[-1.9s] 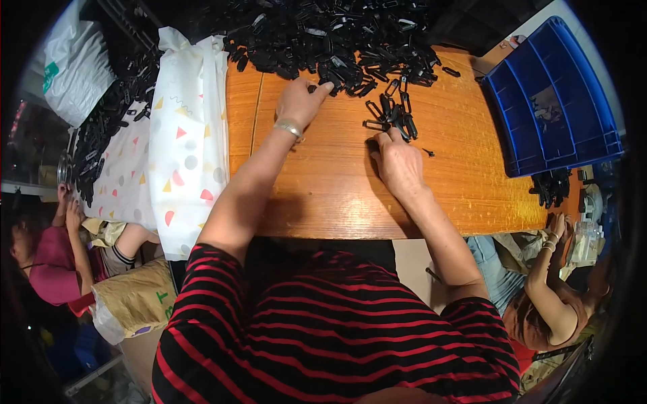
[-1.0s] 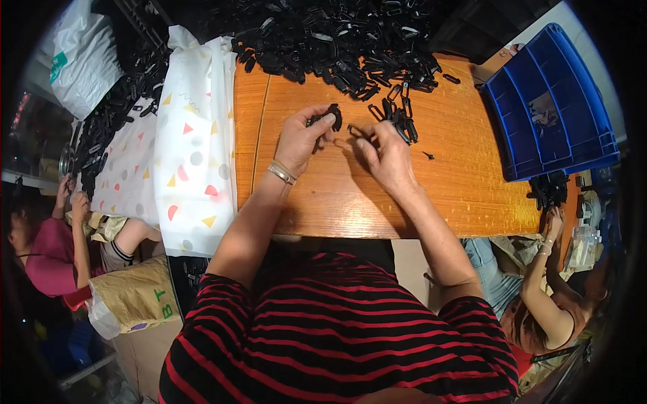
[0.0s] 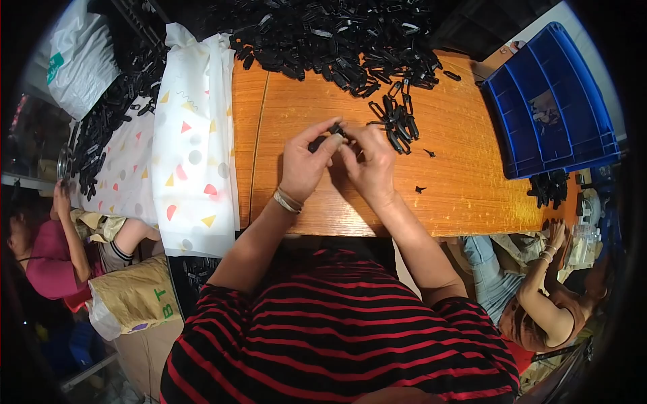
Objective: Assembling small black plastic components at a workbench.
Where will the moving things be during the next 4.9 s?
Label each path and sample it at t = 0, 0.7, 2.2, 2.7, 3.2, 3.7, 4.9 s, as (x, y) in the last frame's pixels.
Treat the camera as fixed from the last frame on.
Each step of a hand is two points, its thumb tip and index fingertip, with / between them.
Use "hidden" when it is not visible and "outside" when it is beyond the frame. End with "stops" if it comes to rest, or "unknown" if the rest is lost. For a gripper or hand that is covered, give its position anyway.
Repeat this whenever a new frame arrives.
flat black plastic cover: (334, 131) (282, 197) hidden hidden hidden hidden hidden
black plastic loop frame: (341, 133) (284, 197) hidden hidden hidden hidden hidden
black plastic loop frame: hidden hidden (359, 134) (355, 136) (361, 139) (361, 132) (343, 159)
left hand: (338, 137)/(338, 121) (281, 181)/(292, 192) (286, 43)/(280, 39) (258, 47)/(249, 41) (274, 28)/(264, 23) (297, 69)/(288, 58) (277, 142)/(265, 138)
right hand: (342, 144)/(346, 130) (290, 203)/(292, 175) (354, 138)/(360, 128) (354, 138)/(360, 131) (359, 142)/(365, 132) (361, 135)/(365, 125) (346, 163)/(351, 154)

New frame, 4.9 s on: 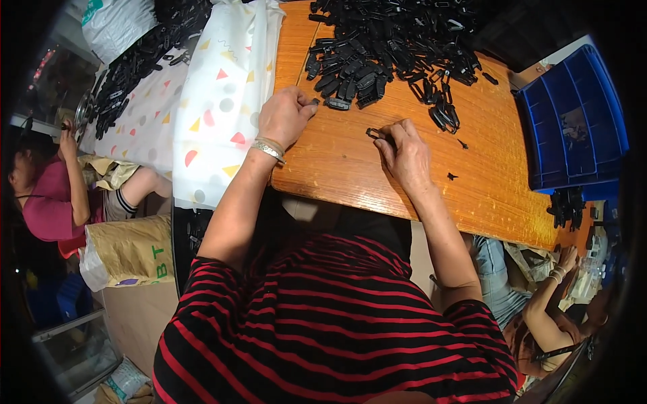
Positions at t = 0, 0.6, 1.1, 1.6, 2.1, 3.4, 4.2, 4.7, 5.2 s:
black plastic loop frame: (377, 134) (354, 128) (346, 135) (339, 157) hidden hidden hidden hidden hidden
flat black plastic cover: (311, 103) (341, 126) (341, 132) (337, 156) hidden hidden hidden hidden hidden
flat black plastic cover: (338, 104) (338, 104) (338, 104) (338, 104) (336, 104) (343, 125) (340, 133) (347, 151) hidden
black plastic loop frame: hidden hidden hidden hidden (435, 116) (355, 127) (350, 137) (349, 151) hidden
left hand: (312, 108)/(301, 102) (339, 133)/(340, 118) (339, 139)/(343, 124) (335, 139)/(347, 154) (338, 107)/(337, 101) (344, 131)/(346, 117) (342, 136)/(348, 125) (343, 131)/(353, 148) (230, 239)/(227, 231)
right hand: (380, 140)/(386, 131) (355, 138)/(360, 127) (347, 147)/(352, 134) (329, 167)/(342, 145) (431, 124)/(437, 116) (357, 133)/(361, 117) (347, 147)/(354, 133) (335, 166)/(350, 144) (428, 129)/(427, 116)

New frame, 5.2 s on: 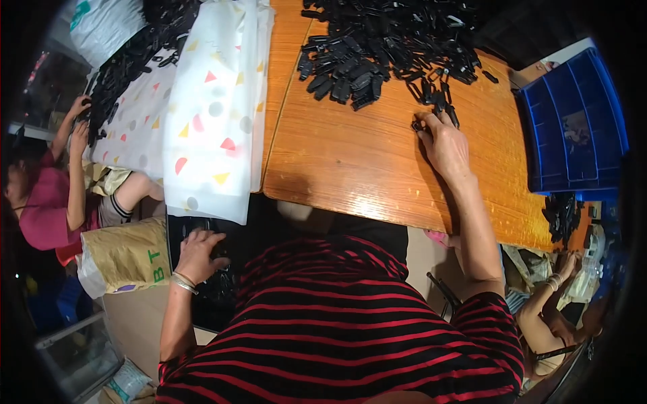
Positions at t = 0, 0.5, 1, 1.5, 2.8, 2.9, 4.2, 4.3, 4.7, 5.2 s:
black plastic loop frame: (419, 124) (389, 141) (389, 145) (367, 118) (341, 135) (339, 149) hidden hidden hidden hidden
flat black plastic cover: hidden (307, 78) (313, 96) (336, 107) (333, 131) (335, 147) hidden hidden hidden hidden
black plastic loop frame: hidden hidden hidden hidden hidden hidden (389, 129) (387, 136) (371, 143) (370, 150)
left hand: (224, 246)/(220, 238) (311, 82)/(308, 73) (305, 95)/(301, 88) (332, 116)/(333, 102) (336, 133)/(342, 129) (335, 131)/(343, 141) (324, 108)/(314, 107) (323, 108)/(315, 105) (319, 95)/(321, 87) (318, 108)/(310, 101)
right hand: (424, 130)/(423, 116) (396, 146)/(399, 135) (394, 148)/(400, 142) (368, 125)/(373, 115) (339, 148)/(348, 131) (326, 156)/(341, 133) (398, 134)/(400, 120) (395, 141)/(397, 128) (373, 149)/(371, 136) (382, 153)/(375, 139)

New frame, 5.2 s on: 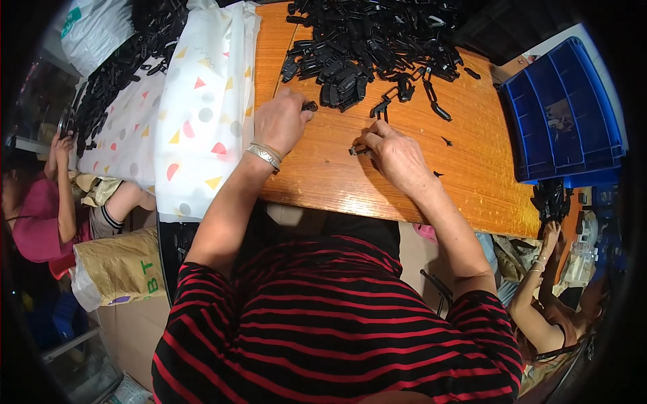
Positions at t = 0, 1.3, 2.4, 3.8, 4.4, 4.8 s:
flat black plastic cover: (309, 106) (316, 160) hidden hidden hidden hidden
black plastic loop frame: (359, 149) (320, 163) hidden hidden hidden hidden
black plastic loop frame: (382, 114) (382, 114) (388, 125) (349, 143) hidden hidden
flat black plastic cover: hidden (324, 95) (328, 96) (343, 139) hidden hidden
black plastic loop frame: (379, 107) (379, 107) (379, 107) (379, 107) (375, 113) (378, 124)
left hand: (307, 110)/(299, 103) (306, 142)/(321, 154) (320, 94)/(327, 89) (343, 134)/(350, 129) (334, 107)/(333, 102) (337, 101)/(338, 93)
right hand: (371, 152)/(364, 138) (306, 176)/(314, 150) (379, 130)/(382, 120) (343, 149)/(356, 131) (368, 122)/(378, 108) (383, 125)/(387, 121)

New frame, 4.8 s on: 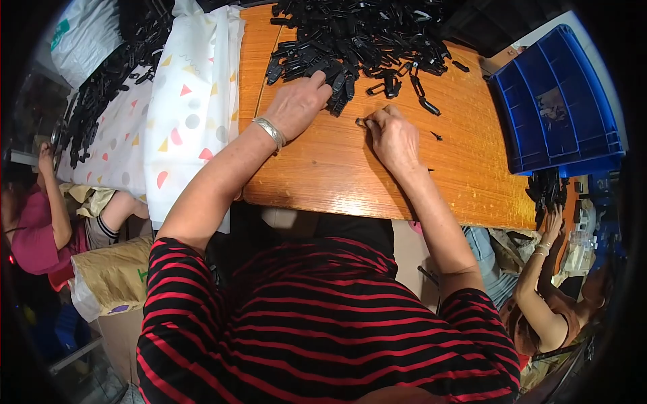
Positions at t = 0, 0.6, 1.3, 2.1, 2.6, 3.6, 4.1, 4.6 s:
black plastic loop frame: (364, 122) (363, 120) (343, 120) (333, 140) (251, 210) hidden hidden hidden
flat black plastic cover: (328, 89) (323, 106) (334, 119) (329, 138) (245, 209) hidden hidden hidden
flat black plastic cover: hidden hidden hidden hidden hidden (343, 72) (339, 86) (348, 102)
black plastic loop frame: hidden hidden hidden hidden hidden (384, 102) (373, 125) (359, 108)
left hand: (323, 101)/(323, 93) (328, 111)/(326, 100) (331, 126)/(332, 110) (332, 142)/(338, 131) (241, 191)/(250, 207) (341, 82)/(333, 74) (341, 89)/(336, 82) (346, 109)/(347, 92)
right hand: (371, 122)/(375, 119) (362, 129)/(368, 120) (343, 130)/(346, 116) (332, 153)/(346, 130) (273, 211)/(268, 179) (376, 108)/(381, 99) (379, 134)/(385, 124) (357, 118)/(361, 105)

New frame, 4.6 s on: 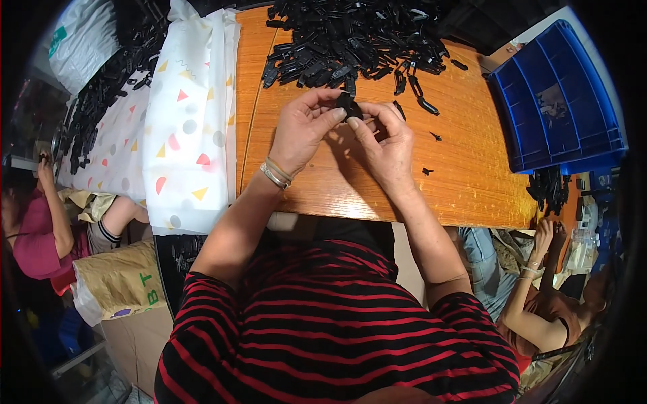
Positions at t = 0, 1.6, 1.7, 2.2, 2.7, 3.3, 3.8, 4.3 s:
black plastic loop frame: (398, 109) (392, 110) (386, 114) (376, 123) (364, 121) (349, 137) (324, 142) hidden
flat black plastic cover: hidden (340, 96) (339, 102) (354, 114) (354, 116) (344, 132) (322, 140) hidden
left hand: (342, 112)/(343, 94) (326, 107)/(342, 100) (329, 108)/(343, 105) (352, 127)/(349, 118) (351, 127)/(353, 113) (343, 126)/(353, 131) (327, 109)/(337, 132) (353, 103)/(338, 97)
right hand: (353, 120)/(357, 106) (392, 113)/(402, 110) (386, 122)/(397, 121) (377, 131)/(383, 125) (362, 131)/(370, 116) (344, 150)/(357, 128) (352, 149)/(362, 132) (419, 111)/(425, 104)

